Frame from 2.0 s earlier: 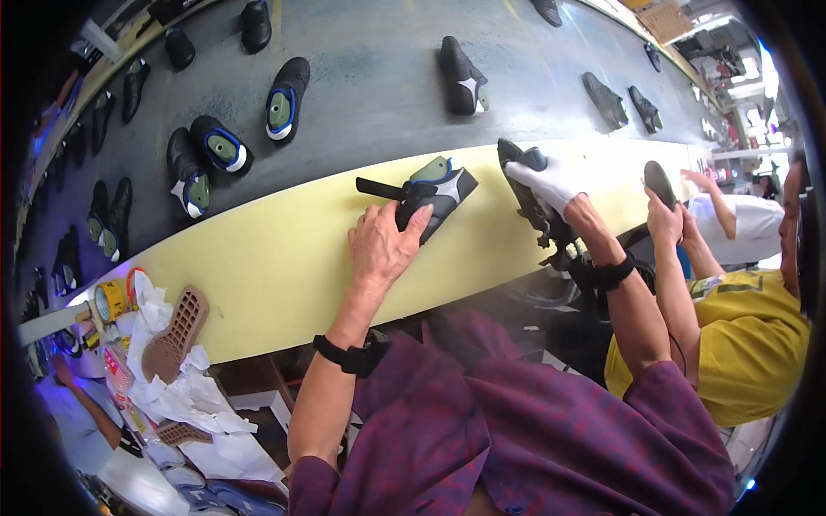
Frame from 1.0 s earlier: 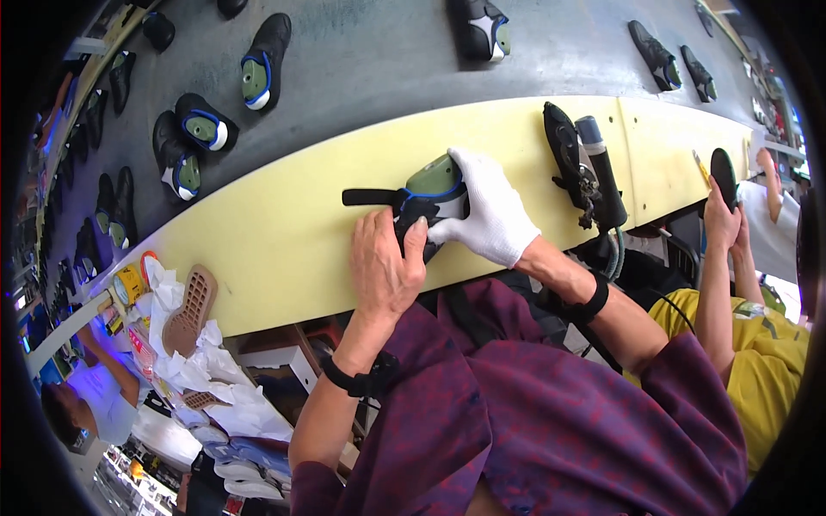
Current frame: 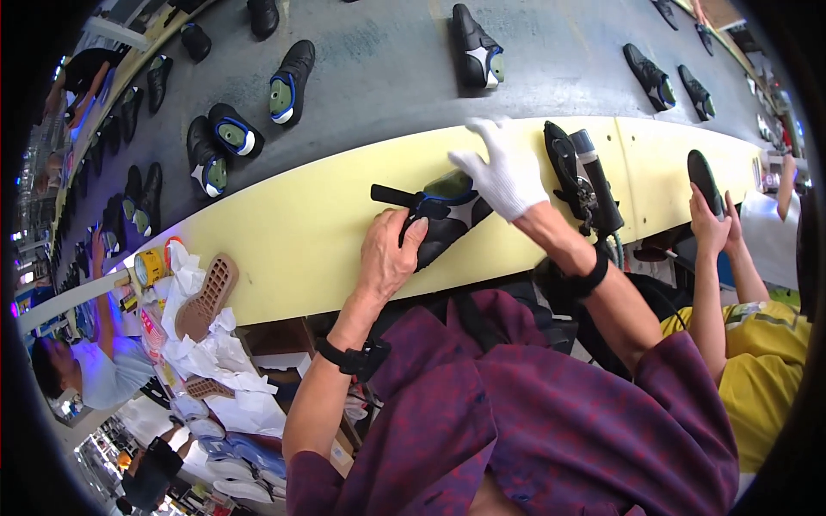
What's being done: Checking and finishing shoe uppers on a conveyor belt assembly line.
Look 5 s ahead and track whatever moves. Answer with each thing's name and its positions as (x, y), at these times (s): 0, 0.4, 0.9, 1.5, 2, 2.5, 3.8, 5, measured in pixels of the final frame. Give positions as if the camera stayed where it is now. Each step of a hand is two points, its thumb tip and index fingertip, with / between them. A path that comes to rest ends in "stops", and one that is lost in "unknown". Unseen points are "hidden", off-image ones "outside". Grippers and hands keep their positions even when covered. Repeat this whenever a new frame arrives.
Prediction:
black strap shoe with green last: (443, 217) (451, 230) (446, 218) (339, 228) (131, 171) (145, 187) stops
black strap shoe with green last: (205, 156) (205, 156) (205, 156) (205, 156) (205, 156) (195, 162) (408, 208) (457, 202)
left hand: (421, 222)/(407, 217) (430, 225)/(419, 212) (436, 218)/(428, 207) (372, 259)/(348, 240) (158, 186)/(141, 191) (206, 178)/(180, 176) (405, 208)/(397, 193) (414, 225)/(428, 181)
right hand: (440, 172)/(460, 138) (433, 216)/(428, 204) (485, 219)/(458, 200) (379, 268)/(379, 214) (425, 231)/(422, 217) (414, 227)/(414, 224) (442, 211)/(420, 210) (464, 208)/(493, 177)

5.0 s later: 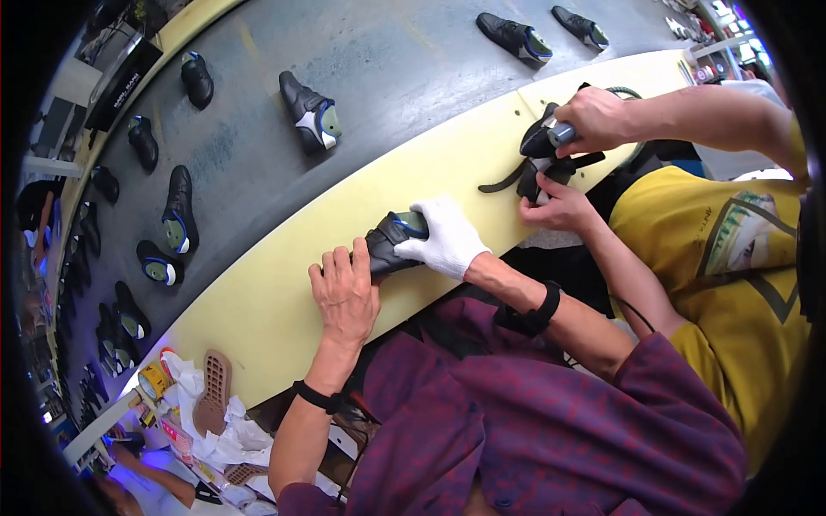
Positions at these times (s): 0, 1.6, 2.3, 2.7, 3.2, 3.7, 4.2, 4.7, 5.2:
black strap shoe with green last: (391, 245) (405, 238) (418, 236) (398, 234) (376, 239) (378, 243) (381, 243) (377, 237) (367, 252)
black handheld steam iron with hose: (552, 135) (552, 135) (552, 135) (518, 129) (408, 240) (434, 252) (436, 245) (441, 237) (502, 144)
left hand: (361, 279)/(358, 239) (368, 277)/(366, 239) (373, 281)/(361, 244) (368, 272)/(353, 241) (356, 278)/(342, 249) (351, 274)/(347, 255) (363, 286)/(354, 251) (366, 280)/(353, 245) (376, 295)/(370, 253)
right hand: (399, 249)/(416, 209) (397, 240)/(415, 203) (508, 123)/(524, 104) (506, 132)/(521, 119) (411, 264)/(442, 245) (431, 268)/(462, 255) (424, 265)/(459, 253) (426, 265)/(461, 252) (467, 128)/(487, 129)

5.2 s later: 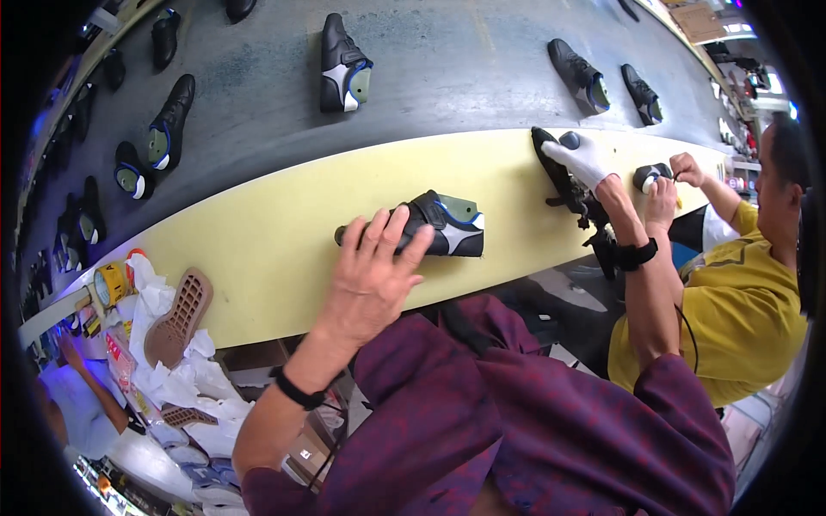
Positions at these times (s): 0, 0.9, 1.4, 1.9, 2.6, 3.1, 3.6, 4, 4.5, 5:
black strap shoe with green last: (423, 227) (424, 232) (427, 224) (430, 238) (432, 245) (415, 243) (461, 225) (509, 212) (583, 194) (527, 194)
left hand: (404, 274)/(421, 229) (409, 253)/(422, 217) (412, 250)/(424, 209) (404, 253)/(419, 211) (398, 274)/(428, 223) (431, 258)/(393, 233) (471, 237)/(439, 198) (521, 201)/(507, 179) (596, 194)/(579, 153) (535, 201)/(507, 164)
right hand: (541, 146)/(553, 153) (445, 232)/(437, 207) (419, 194)/(421, 187) (439, 214)/(440, 206) (465, 210)/(456, 186) (443, 220)/(429, 206) (491, 237)/(479, 215) (545, 231)/(533, 209) (606, 225)/(603, 201) (545, 232)/(545, 198)

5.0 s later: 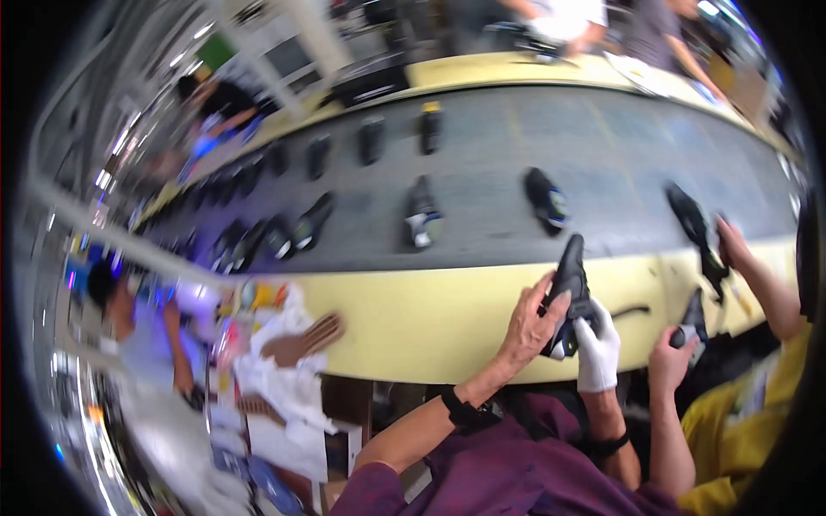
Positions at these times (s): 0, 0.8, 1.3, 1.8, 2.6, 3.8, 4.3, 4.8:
black strap shoe with green last: (568, 299) (230, 233) (243, 247) (243, 247) (243, 247) hidden hidden hidden
black strap shoe with green last: (312, 221) (312, 221) (288, 227) (441, 217) (483, 318) (510, 321) (511, 311) (504, 313)
black handheld steam iron with hose: (697, 235) (697, 235) (697, 235) (697, 235) (697, 235) (697, 235) (618, 284) (546, 319)
left hand: (561, 297)/(549, 276) (240, 239)/(229, 234) (285, 236)/(275, 230) (449, 222)/(423, 200) (478, 339)/(462, 312) (483, 332)/(472, 308) (480, 338)/(472, 305) (463, 336)/(463, 319)
right hand: (574, 323)/(580, 300) (476, 316)/(466, 314) (458, 324)/(450, 320) (459, 322)/(455, 317) (494, 329)/(504, 311) (572, 285)/(575, 271) (588, 295)/(604, 291) (513, 332)/(537, 327)

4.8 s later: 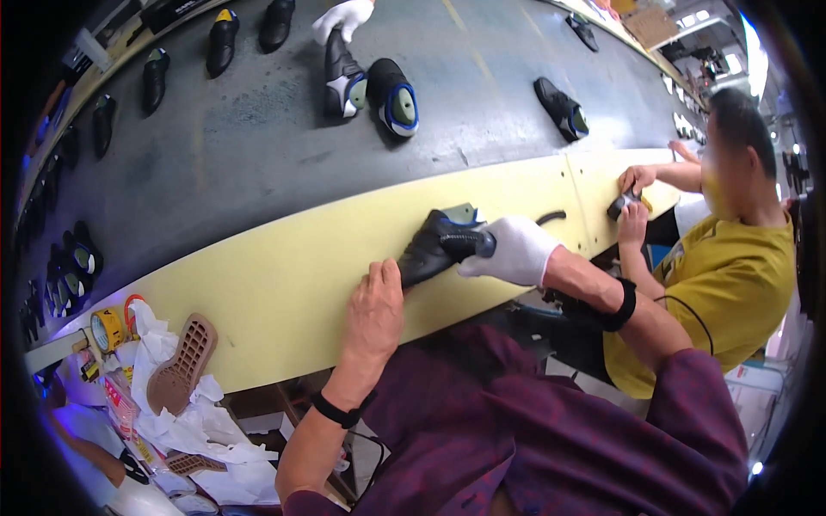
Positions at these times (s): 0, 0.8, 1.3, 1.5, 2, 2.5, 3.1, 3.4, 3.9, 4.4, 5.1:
black handheld steam iron with hose: (488, 246) (496, 258) (493, 253) (487, 256) (504, 242) (559, 202) stops
left hand: (389, 285)/(385, 264) (390, 291)/(388, 264) (188, 435)/(224, 387) (217, 466)/(276, 402) (343, 319)/(359, 298) (412, 262)/(424, 234) (428, 273)/(436, 229) (424, 273)/(432, 230) (426, 270)/(423, 224) (431, 270)/(421, 225) (434, 265)/(429, 226)
right hand: (463, 272)/(486, 260) (463, 269)/(491, 270) (464, 267)/(499, 260) (459, 267)/(495, 262) (475, 256)/(499, 248) (515, 169)/(524, 147) (428, 188)/(435, 188) (439, 205)/(447, 199) (437, 245)/(439, 226) (421, 234)/(440, 231) (421, 200)/(436, 217)

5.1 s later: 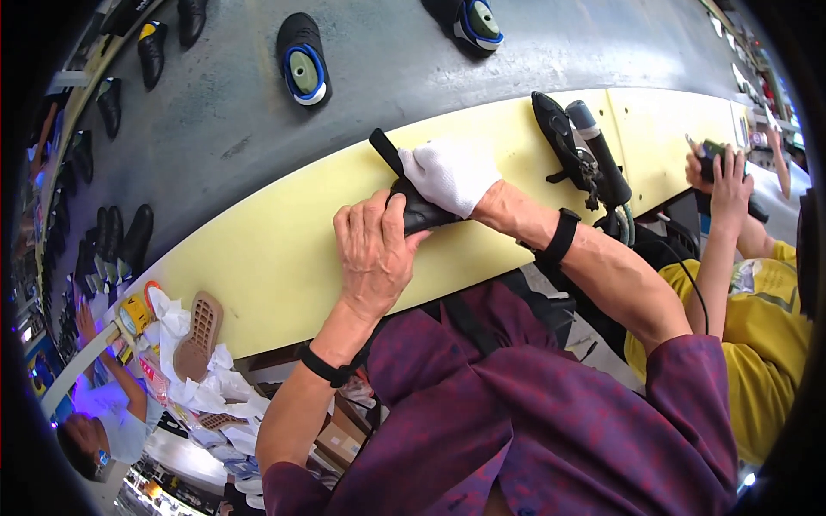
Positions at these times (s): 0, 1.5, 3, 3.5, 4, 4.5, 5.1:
black strap shoe with green last: (416, 206) (421, 195) (436, 197) (438, 201) (437, 227) (379, 236) (322, 236)
left hand: (418, 234)/(401, 194) (425, 230)/(421, 190) (406, 226)/(424, 185) (404, 228)/(422, 186) (397, 246)/(412, 207) (339, 282)/(306, 241) (371, 257)/(304, 246)
right hand: (399, 157)/(424, 173) (435, 205)/(445, 160) (411, 160)/(415, 149) (459, 190)/(459, 182) (463, 184)/(451, 139) (407, 264)/(391, 216) (364, 290)/(351, 229)

